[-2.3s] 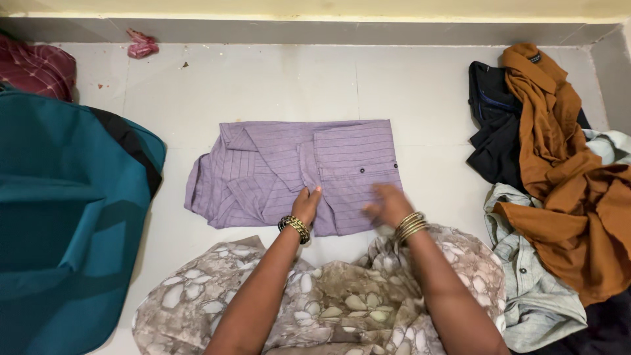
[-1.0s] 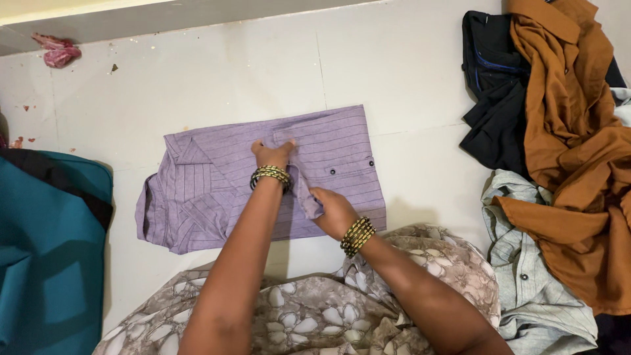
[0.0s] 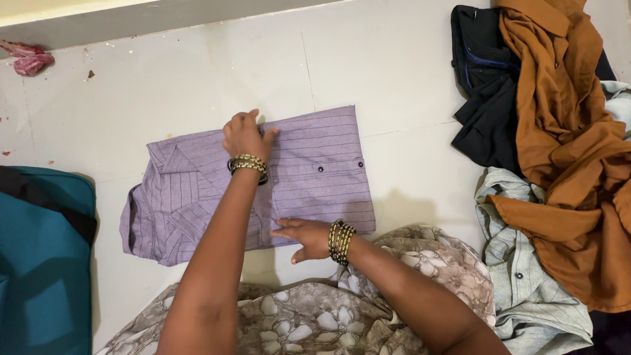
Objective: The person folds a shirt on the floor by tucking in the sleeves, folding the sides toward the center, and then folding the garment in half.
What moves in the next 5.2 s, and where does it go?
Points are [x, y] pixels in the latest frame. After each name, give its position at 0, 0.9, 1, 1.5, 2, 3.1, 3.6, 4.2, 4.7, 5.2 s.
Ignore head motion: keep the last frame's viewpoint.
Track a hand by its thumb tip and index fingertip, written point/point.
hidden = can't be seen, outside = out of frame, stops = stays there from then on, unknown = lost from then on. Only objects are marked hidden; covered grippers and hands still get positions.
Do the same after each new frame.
purple striped shirt: [252, 185] [252, 185] [253, 185] [253, 183] [251, 178] [267, 177] [266, 175] [293, 175] stops
left hand: [275, 130]/[255, 110] [281, 135]/[279, 131] [258, 126]/[261, 124] [323, 161]/[310, 128] [304, 164]/[292, 134] [298, 217]/[285, 189] [321, 235]/[319, 203] [308, 218]/[295, 189] [300, 214]/[295, 185] [299, 204]/[292, 182]
right hand: [296, 264]/[272, 231] [297, 269]/[272, 236] [299, 269]/[272, 236] [301, 271]/[275, 239] [299, 165]/[304, 136] [346, 214]/[356, 182] [374, 201]/[395, 186] [357, 176]/[379, 152] [332, 188]/[341, 160] [303, 205]/[304, 175]

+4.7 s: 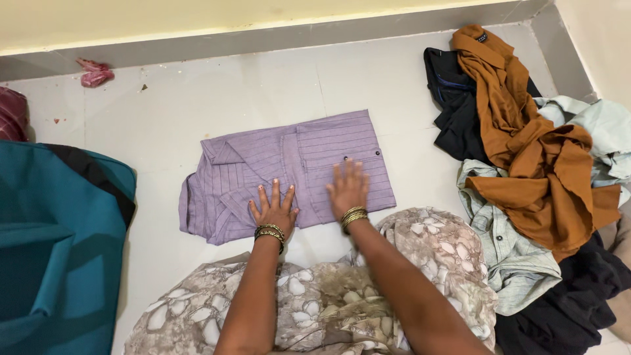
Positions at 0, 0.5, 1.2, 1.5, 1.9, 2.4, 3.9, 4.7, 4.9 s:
purple striped shirt: [291, 177] [289, 175] [282, 176] [283, 175] [286, 176] [293, 176] [273, 165] [272, 168] [270, 176]
left hand: [297, 210]/[292, 187] [297, 202]/[290, 184] [322, 203]/[314, 178] [322, 203]/[314, 180] [316, 206]/[309, 182] [302, 205]/[297, 182] [214, 182]/[219, 188] [242, 194]/[235, 197] [234, 216]/[226, 215]
right hand: [324, 187]/[330, 164] [299, 203]/[300, 179] [329, 131]/[350, 115] [297, 145]/[310, 124] [293, 176]/[297, 155] [310, 210]/[306, 193] [266, 196]/[266, 184] [291, 216]/[286, 198] [294, 218]/[286, 207]

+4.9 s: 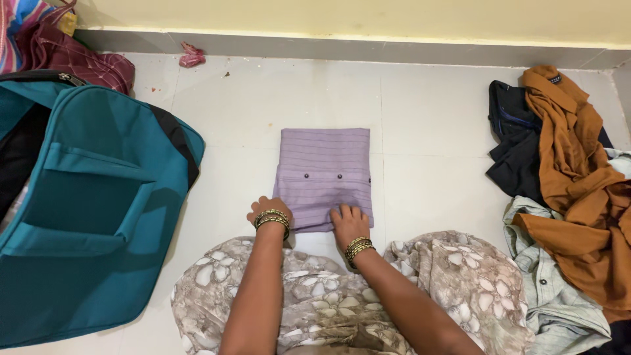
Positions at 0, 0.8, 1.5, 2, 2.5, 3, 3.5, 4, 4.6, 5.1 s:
purple striped shirt: [324, 179] [340, 175] [344, 196] [343, 195] [336, 200] [340, 193] [335, 198] [343, 192] [342, 197] [346, 191]
left hand: [285, 208]/[278, 206] [331, 200]/[332, 180] [346, 171]/[341, 151] [315, 165]/[295, 149] [334, 173]/[327, 153] [338, 181]/[331, 159] [300, 182]/[284, 164] [359, 206]/[347, 183] [316, 208]/[288, 187] [320, 207]/[299, 207]
right hand: [338, 224]/[332, 212] [343, 216]/[346, 188] [339, 168]/[348, 150] [371, 169]/[385, 153] [331, 174]/[341, 154] [350, 180]/[363, 159] [363, 188]/[374, 172] [348, 201]/[351, 181] [376, 209]/[396, 193] [341, 249]/[342, 210]

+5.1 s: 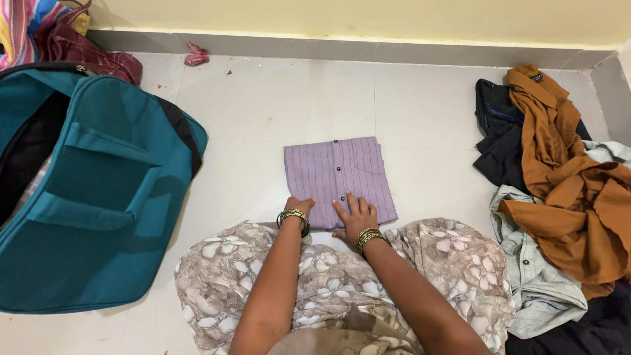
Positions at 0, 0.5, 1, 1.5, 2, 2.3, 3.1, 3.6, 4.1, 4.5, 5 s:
purple striped shirt: [338, 183] [336, 177] [343, 185] [355, 184] [344, 177] [339, 181] [338, 177] [339, 183] [349, 189] stops
left hand: [313, 199]/[294, 199] [307, 185]/[310, 185] [288, 186]/[295, 186] [316, 203]/[310, 196] [303, 184]/[294, 179] [297, 173]/[290, 168] [296, 166]/[290, 166] [298, 172]/[290, 169] [309, 167]/[304, 162] [347, 173]/[342, 161] [344, 180]/[343, 181]
right hand: [334, 237]/[335, 200] [349, 214]/[343, 190] [357, 186]/[349, 171] [371, 139]/[366, 131] [404, 176]/[404, 173] [387, 171]/[389, 165] [381, 144]/[385, 143] [384, 177]/[390, 183] [393, 224]/[401, 221] [381, 176]/[381, 170] [370, 178]/[372, 175]

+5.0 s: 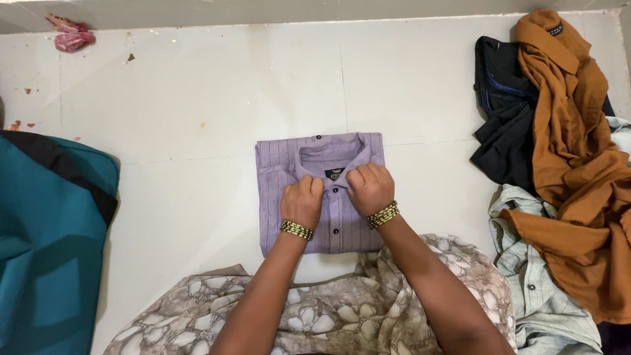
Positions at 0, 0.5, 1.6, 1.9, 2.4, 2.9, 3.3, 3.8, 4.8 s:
purple striped shirt: [323, 194] [327, 193] [324, 195] [325, 191] [321, 186] [326, 180] [320, 183] [325, 188] [327, 179]
left hand: [317, 187]/[317, 188] [344, 170]/[341, 167] [275, 177]/[257, 172] [266, 170]/[258, 178] [266, 167]/[246, 154] [324, 199]/[312, 174] [304, 181]/[271, 150] [330, 201]/[315, 173] [328, 194]/[308, 167]
right hand: [351, 181]/[353, 181] [354, 196]/[352, 184] [367, 175]/[372, 165] [372, 160]/[375, 157] [376, 156]/[385, 135] [337, 188]/[341, 172] [346, 164]/[367, 137] [330, 200]/[333, 169] [339, 171]/[357, 161]

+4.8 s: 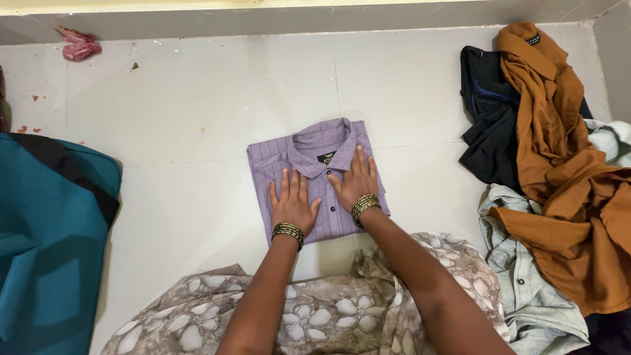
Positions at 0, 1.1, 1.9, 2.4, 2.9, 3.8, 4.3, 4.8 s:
purple striped shirt: [317, 182] [340, 206] [339, 209] [339, 209] [327, 210] [318, 193] [321, 184] [321, 184]
left hand: [319, 199]/[300, 174] [316, 235]/[320, 208] [330, 261]/[328, 243] [340, 266]/[328, 251] [305, 224]/[301, 215] [307, 217]/[287, 192] [319, 192]/[301, 168] [316, 195]/[306, 176]
right hand: [330, 178]/[347, 168] [363, 221]/[363, 199] [357, 256]/[356, 221] [349, 261]/[352, 224] [356, 225]/[357, 214] [357, 199]/[379, 177] [337, 203]/[343, 178] [338, 203]/[342, 178]

